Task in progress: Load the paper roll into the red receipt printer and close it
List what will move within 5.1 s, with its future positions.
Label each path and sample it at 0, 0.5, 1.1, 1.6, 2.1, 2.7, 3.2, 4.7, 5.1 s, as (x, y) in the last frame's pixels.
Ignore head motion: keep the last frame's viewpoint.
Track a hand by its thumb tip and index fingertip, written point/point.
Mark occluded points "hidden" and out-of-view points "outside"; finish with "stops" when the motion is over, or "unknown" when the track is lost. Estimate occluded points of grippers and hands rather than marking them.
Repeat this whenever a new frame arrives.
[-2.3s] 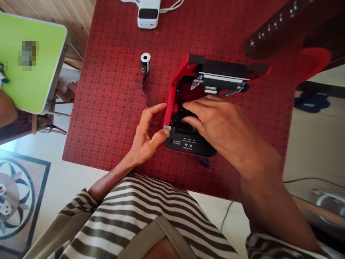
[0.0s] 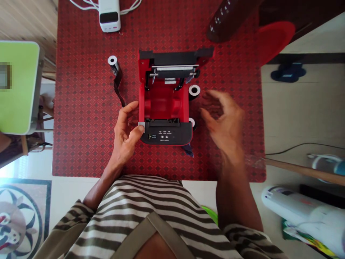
black paper roll with white ends: (191, 123) (195, 125) (177, 110) (153, 106) (148, 106) (154, 104) (152, 105) (157, 107) (155, 104)
left hand: (144, 127)/(139, 104) (143, 127)/(139, 105) (145, 126)/(140, 106) (153, 129)/(154, 127) (161, 131)/(160, 121) (138, 122)/(141, 114) (135, 121)/(139, 114) (137, 119)/(142, 114) (160, 128)/(159, 118)
right hand: (199, 110)/(197, 94) (189, 128)/(188, 120) (175, 116)/(177, 96) (174, 111)/(169, 102) (166, 108)/(159, 109) (163, 108)/(155, 110) (170, 112)/(162, 120) (167, 114)/(167, 128) (175, 117)/(162, 130)

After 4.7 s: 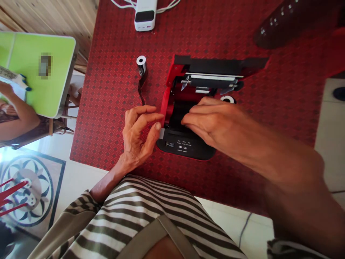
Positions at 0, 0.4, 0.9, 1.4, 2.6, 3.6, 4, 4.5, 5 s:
red and black receipt printer: (193, 112) (193, 112) (193, 112) (193, 112) (192, 118) (192, 119) (191, 118) (193, 112) (193, 113)
left hand: (157, 123)/(162, 118) (180, 137)/(181, 126) (175, 137)/(180, 135) (171, 135)/(177, 138) (165, 125)/(160, 97) (163, 133)/(161, 106) (163, 131)/(162, 101) (163, 136)/(163, 104) (164, 137)/(163, 104)
right hand: (189, 122)/(186, 137) (200, 128)/(181, 139) (197, 138)/(182, 144) (241, 98)/(261, 24) (209, 142)/(194, 131) (212, 160)/(210, 136) (195, 158)/(194, 138) (230, 141)/(227, 129) (184, 115)/(178, 119)

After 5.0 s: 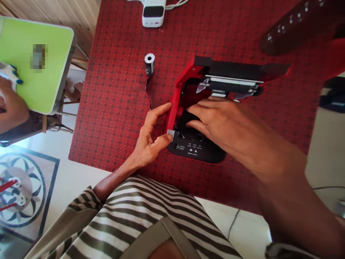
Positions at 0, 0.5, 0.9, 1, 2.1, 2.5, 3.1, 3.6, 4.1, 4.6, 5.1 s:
black paper roll with white ends: (236, 109) (236, 109) (236, 109) (236, 109) (236, 109) (235, 105) (215, 120) (192, 115) stops
black paper roll with white ends: (191, 118) (191, 117) (299, 148) (313, 153) (231, 139) stops
right hand: (190, 117)/(183, 120) (192, 116)/(187, 119) (249, 146)/(262, 132) (261, 150)/(286, 140) (266, 112)/(268, 104) (219, 107)/(217, 101) (221, 128)/(207, 113) (203, 117)/(189, 118) (197, 114)/(187, 119) (205, 127)/(184, 121) (205, 130)/(186, 134)

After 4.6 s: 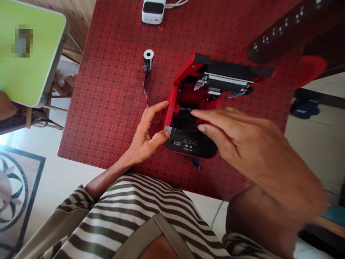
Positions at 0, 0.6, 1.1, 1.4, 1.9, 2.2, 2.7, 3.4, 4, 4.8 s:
red and black receipt printer: (196, 111) (198, 111) (202, 111) (202, 111) (202, 111) (202, 111) (204, 116) (200, 119) (198, 118) (197, 118)
left hand: (167, 133)/(170, 104) (170, 133)/(169, 103) (175, 130)/(176, 104) (178, 128)/(179, 112) (187, 129)/(192, 114) (186, 130)/(191, 131) (184, 131)/(192, 136) (189, 132)/(194, 127) (180, 117)/(171, 93) (171, 132)/(167, 101)
right hand: (200, 124)/(180, 118) (200, 126)/(181, 131) (197, 123)/(189, 138) (193, 123)/(186, 135) (212, 119)/(198, 129) (203, 132)/(193, 133) (238, 108)/(217, 92) (207, 138)/(200, 127) (207, 138)/(198, 127) (214, 141)/(221, 126)

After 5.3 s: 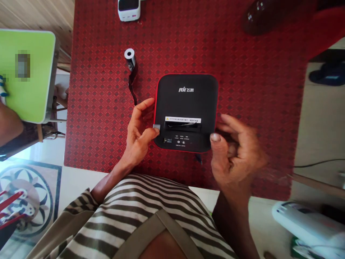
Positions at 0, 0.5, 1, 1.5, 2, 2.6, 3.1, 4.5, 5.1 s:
red and black receipt printer: (185, 113) (184, 109) (186, 105) stops
black paper roll with white ends: hidden (179, 113) (180, 106) (178, 106) (321, 78) (223, 98) (226, 97) stops
black paper roll with white ends: (212, 126) (212, 126) (212, 126) (212, 126) (212, 126) (212, 126) (212, 126) (178, 108) (175, 112)
right hand: (207, 135)/(214, 116) (213, 130)/(217, 113) (177, 109)/(171, 109) (180, 109)/(173, 107) (279, 97)/(309, 78) (205, 106)/(220, 94) (197, 131)/(201, 120) (175, 111)/(171, 112) (185, 124)/(171, 128)

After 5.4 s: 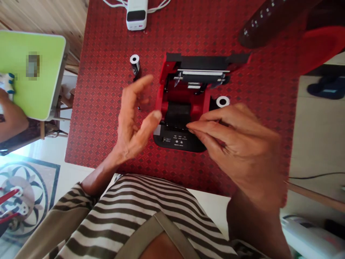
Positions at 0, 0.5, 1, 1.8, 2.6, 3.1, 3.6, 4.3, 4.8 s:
red and black receipt printer: (184, 106) (187, 112) (185, 115) (185, 114) (185, 114) (184, 113) (184, 106) stops
black paper roll with white ends: (179, 114) hidden hidden hidden hidden (179, 116) (178, 113) (184, 112) (224, 126)
left hand: (158, 115)/(154, 79) (187, 113)/(181, 90) (164, 134)/(170, 123) (158, 130)/(153, 111) (159, 128)/(156, 104) (160, 129)/(157, 104) (158, 130)/(156, 106) stops
right hand: (193, 126)/(180, 133) (196, 140)/(176, 137) (197, 135)/(206, 117) (215, 145)/(225, 123) (198, 153)/(201, 129) (201, 152)/(201, 129) (181, 113)/(171, 113) (183, 115)/(176, 112) (212, 127)/(217, 120)

